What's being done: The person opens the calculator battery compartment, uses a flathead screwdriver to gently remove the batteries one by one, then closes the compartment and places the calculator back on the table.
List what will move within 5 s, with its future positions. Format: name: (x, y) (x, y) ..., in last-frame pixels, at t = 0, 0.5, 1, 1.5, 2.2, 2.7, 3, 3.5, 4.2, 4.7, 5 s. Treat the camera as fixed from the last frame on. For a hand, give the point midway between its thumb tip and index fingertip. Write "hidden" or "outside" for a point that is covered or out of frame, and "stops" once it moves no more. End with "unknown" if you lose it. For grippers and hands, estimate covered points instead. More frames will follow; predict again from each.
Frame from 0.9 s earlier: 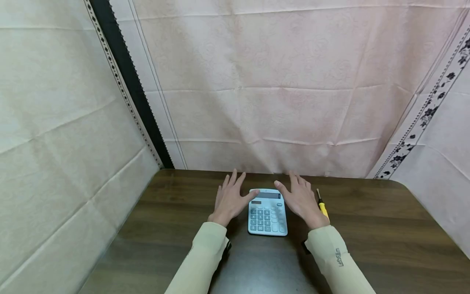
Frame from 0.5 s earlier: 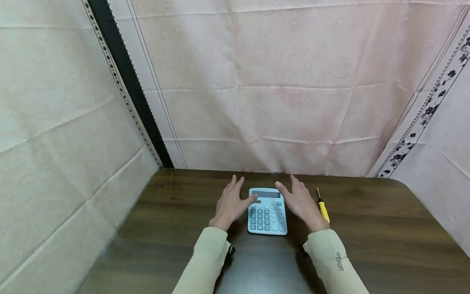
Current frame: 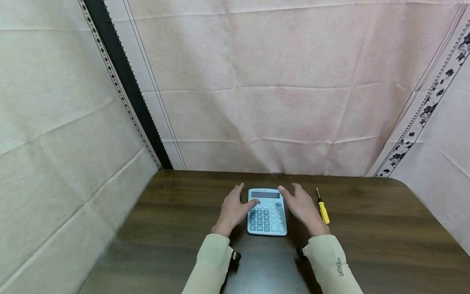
light blue calculator: (267, 212) (267, 212) (267, 212) (267, 212) (267, 212) (267, 211) (267, 209) (267, 205) (268, 201) stops
left hand: (248, 191) (248, 193) (248, 194) (246, 196) (247, 201) (246, 204) (247, 201) (248, 196) (247, 191) stops
right hand: (286, 186) (284, 195) (282, 199) (279, 203) (282, 206) (281, 205) (282, 203) (283, 199) (284, 194) stops

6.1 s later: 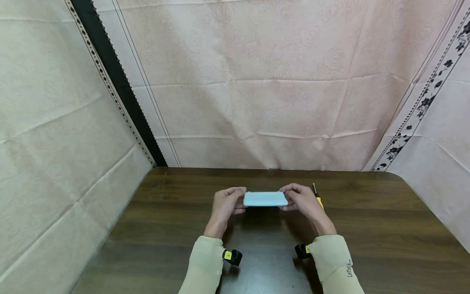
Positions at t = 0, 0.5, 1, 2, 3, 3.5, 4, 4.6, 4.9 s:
light blue calculator: (265, 198) (264, 206) (264, 206) (264, 209) stops
left hand: (244, 189) (247, 194) (248, 196) (248, 200) (250, 201) (249, 197) (250, 200) (250, 200) unknown
right hand: (282, 191) (276, 195) (277, 195) (276, 200) (276, 202) (271, 200) (266, 208) (262, 210) (262, 211)

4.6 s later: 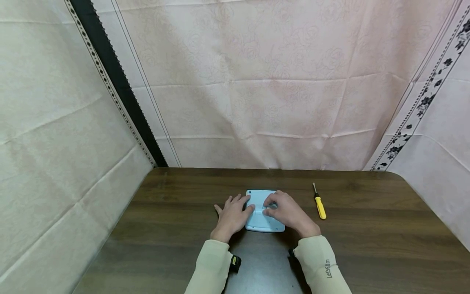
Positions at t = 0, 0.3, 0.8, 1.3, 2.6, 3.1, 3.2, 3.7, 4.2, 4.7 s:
light blue battery cover: (261, 212) (261, 212) (261, 212) (261, 211) (273, 203) (284, 205) (286, 205) (293, 208) (294, 212) (294, 213)
right hand: (262, 210) (262, 211) (262, 210) (263, 210) (271, 201) (283, 199) (285, 200) (292, 203) (294, 207) (293, 207)

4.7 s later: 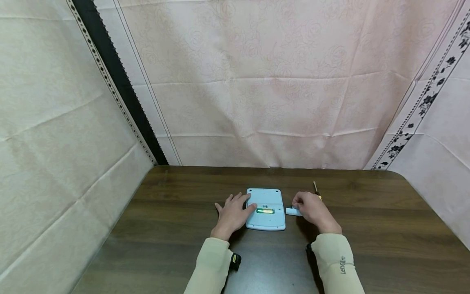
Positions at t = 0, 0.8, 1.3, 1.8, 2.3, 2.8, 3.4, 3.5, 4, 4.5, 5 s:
yellow-handled screwdriver: (317, 193) (317, 193) (317, 193) (320, 199) (321, 198) (323, 190) (325, 184) (323, 185) (320, 188) (314, 186) (299, 183)
right hand: (294, 206) (303, 197) (319, 198) (319, 213) (323, 209) (327, 195) (326, 182) (326, 181) (321, 179) (317, 175) (301, 174)

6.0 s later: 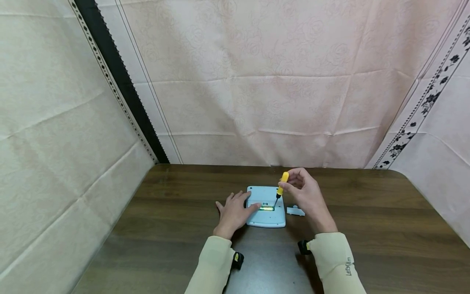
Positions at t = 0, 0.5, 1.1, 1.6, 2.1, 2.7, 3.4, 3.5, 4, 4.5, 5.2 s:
yellow-handled screwdriver: (281, 190) (283, 190) (291, 191) (289, 189) (279, 192) (276, 193) (285, 189) (286, 189) (284, 188) (292, 184) (313, 180)
right hand: (282, 180) (286, 181) (296, 181) (294, 180) (280, 183) (275, 183) (289, 179) (290, 178) (288, 177) (297, 174) (317, 176)

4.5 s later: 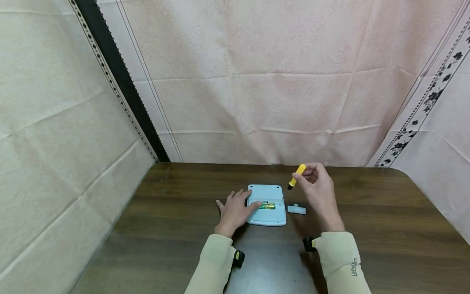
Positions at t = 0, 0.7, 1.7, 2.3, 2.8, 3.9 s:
yellow-handled screwdriver: (292, 183) (314, 179) (318, 183) (321, 183) (322, 186) (319, 195)
right hand: (298, 172) (318, 174) (322, 178) (325, 179) (326, 186) (324, 201)

